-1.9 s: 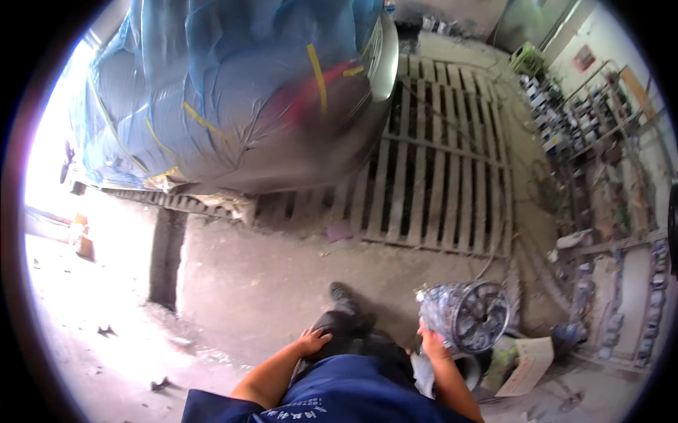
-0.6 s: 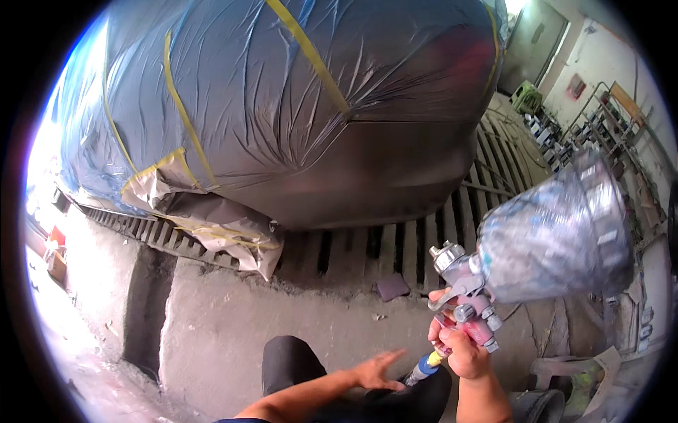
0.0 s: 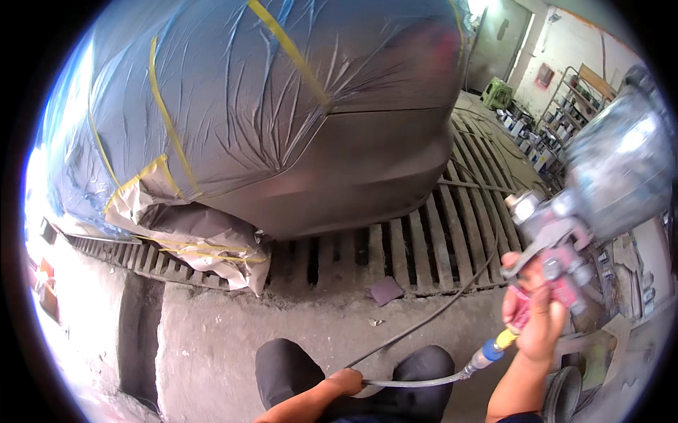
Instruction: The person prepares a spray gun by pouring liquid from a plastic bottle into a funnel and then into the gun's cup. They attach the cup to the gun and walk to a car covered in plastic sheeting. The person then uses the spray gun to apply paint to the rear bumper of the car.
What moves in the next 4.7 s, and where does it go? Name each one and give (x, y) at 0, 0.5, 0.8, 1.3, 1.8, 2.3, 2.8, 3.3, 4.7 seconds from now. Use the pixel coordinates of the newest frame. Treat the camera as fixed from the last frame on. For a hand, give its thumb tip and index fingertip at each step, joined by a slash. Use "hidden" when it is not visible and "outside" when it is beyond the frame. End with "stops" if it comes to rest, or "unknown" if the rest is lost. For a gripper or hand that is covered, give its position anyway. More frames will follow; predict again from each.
paint spray gun with cup: (583, 211) (506, 235) (498, 222) (574, 209) (588, 240) (567, 238) (545, 235) (524, 264) (469, 225)
gray air hose: (373, 352) (354, 345) (355, 343) (370, 340) (373, 338) (372, 338) (371, 340) (381, 338) (358, 335)
left hand: (365, 385)/(354, 383) (333, 376)/(331, 373) (335, 373)/(332, 370) (355, 367)/(349, 365) (355, 358)/(349, 355) (353, 362)/(347, 357) (351, 364)/(345, 359) (347, 363)/(346, 360) (337, 362)/(337, 360)
right hand: (549, 285)/(518, 260) (463, 326)/(442, 309) (461, 317)/(438, 300) (548, 265)/(525, 264) (566, 280)/(545, 268) (546, 282)/(523, 270) (521, 286)/(492, 274) (497, 294)/(497, 298) (432, 294)/(421, 287)

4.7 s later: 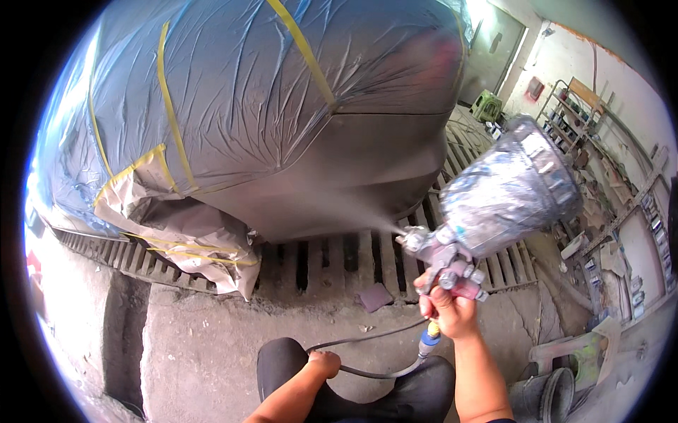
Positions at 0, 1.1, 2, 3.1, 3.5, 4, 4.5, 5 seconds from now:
paint spray gun with cup: (471, 222) (250, 259) (538, 282) (506, 266) (364, 322) (425, 300) (370, 310) (373, 305)
gray air hose: (350, 341) (321, 352) (363, 330) (313, 320) (276, 343) (300, 333) (290, 344) (299, 340)
left hand: (330, 367)/(330, 365) (326, 382)/(326, 379) (330, 344)/(321, 339) (294, 374)/(286, 368) (274, 385)/(266, 381) (281, 396)/(269, 397) (312, 398)/(303, 396) (308, 400)/(300, 398)
right hand: (437, 290)/(425, 284) (283, 322)/(284, 303) (495, 295)/(493, 286) (468, 282)/(459, 287) (358, 312)/(357, 310) (388, 303)/(390, 297) (375, 310)/(369, 300) (362, 305)/(365, 295)

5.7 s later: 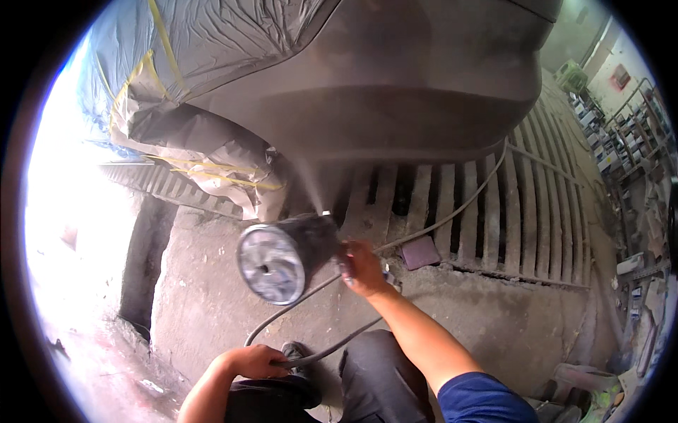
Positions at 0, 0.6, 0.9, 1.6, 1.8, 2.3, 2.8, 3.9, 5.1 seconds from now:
paint spray gun with cup: (302, 252) (524, 255) (516, 256) (395, 215) (479, 225) (447, 219) (414, 249) (586, 275) (634, 190)
gray air hose: (286, 309) (330, 291) (335, 300) (327, 320) (356, 298) (349, 312) (317, 313) (366, 281) (480, 356)
left hand: (286, 375)/(285, 368) (283, 359)/(272, 353) (250, 346)/(240, 351) (227, 354)/(221, 366) (251, 356)/(249, 366) (240, 338)/(233, 352) (256, 350)/(242, 353) (394, 404)/(368, 411) outside
right hand: (343, 262)/(345, 246) (486, 271)/(491, 265) (479, 259)/(476, 254) (376, 232)/(368, 234) (451, 231)/(442, 235) (420, 238)/(414, 235) (399, 289)/(399, 276) (586, 274)/(579, 266) (638, 233)/(631, 233)

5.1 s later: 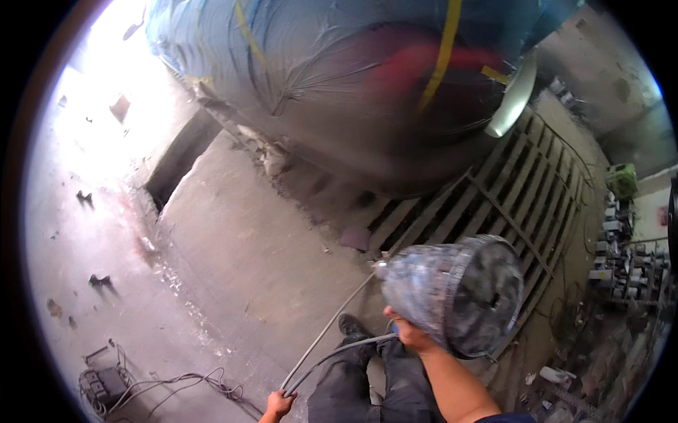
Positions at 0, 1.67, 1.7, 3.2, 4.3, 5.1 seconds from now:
paint spray gun with cup: (434, 291) (563, 223) (551, 228) (556, 216) (514, 232) (490, 230)
gray air hose: (334, 319) (366, 300) (366, 300) (385, 297) stops
left hand: (296, 393)/(289, 396) (366, 392)/(359, 397) (365, 394)/(357, 399) (452, 362)/(447, 367) (468, 358)/(463, 356) (474, 337)/(469, 336)
right hand: (397, 311)/(396, 308) (530, 251)/(524, 257) (518, 261)/(516, 261) (524, 229)/(521, 224) (489, 238)/(488, 233) (479, 233)/(476, 228)

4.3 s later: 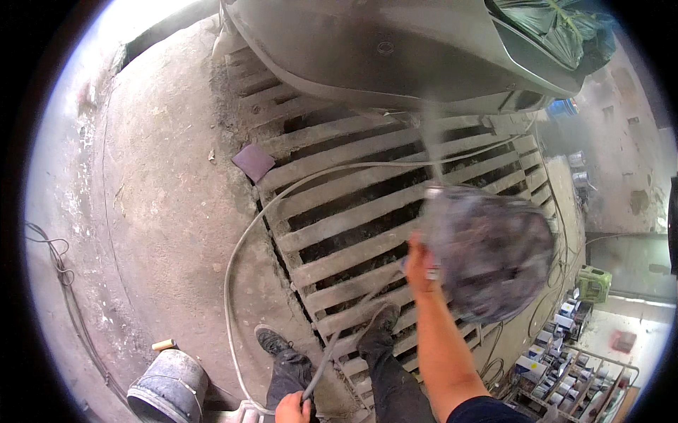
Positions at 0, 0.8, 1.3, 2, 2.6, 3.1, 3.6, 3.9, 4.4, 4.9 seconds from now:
paint spray gun with cup: (471, 252) (434, 229) (319, 184) (452, 250) (522, 223) (568, 219) (548, 197) (609, 186) (603, 119) hidden
gray air hose: (238, 249) (241, 245) (235, 257) (245, 238) (298, 207) (309, 196) (300, 200) (302, 224) (308, 274) (343, 259)
left hand: (310, 402)/(305, 396) (334, 377)/(329, 371) (334, 372)/(327, 362) (280, 390)/(276, 390) (361, 393)/(351, 396) (396, 375)/(380, 381) (358, 393)/(343, 401) (403, 387)/(390, 393) outside outside
right hand: (426, 239)/(427, 232) (412, 225)/(413, 218) (356, 199)/(365, 184) (413, 266)/(412, 256) (498, 232)/(500, 221) (536, 214)/(535, 207) (537, 225)/(533, 220) (590, 198)/(584, 199) (608, 169)/(606, 177) (646, 96)/(634, 94)

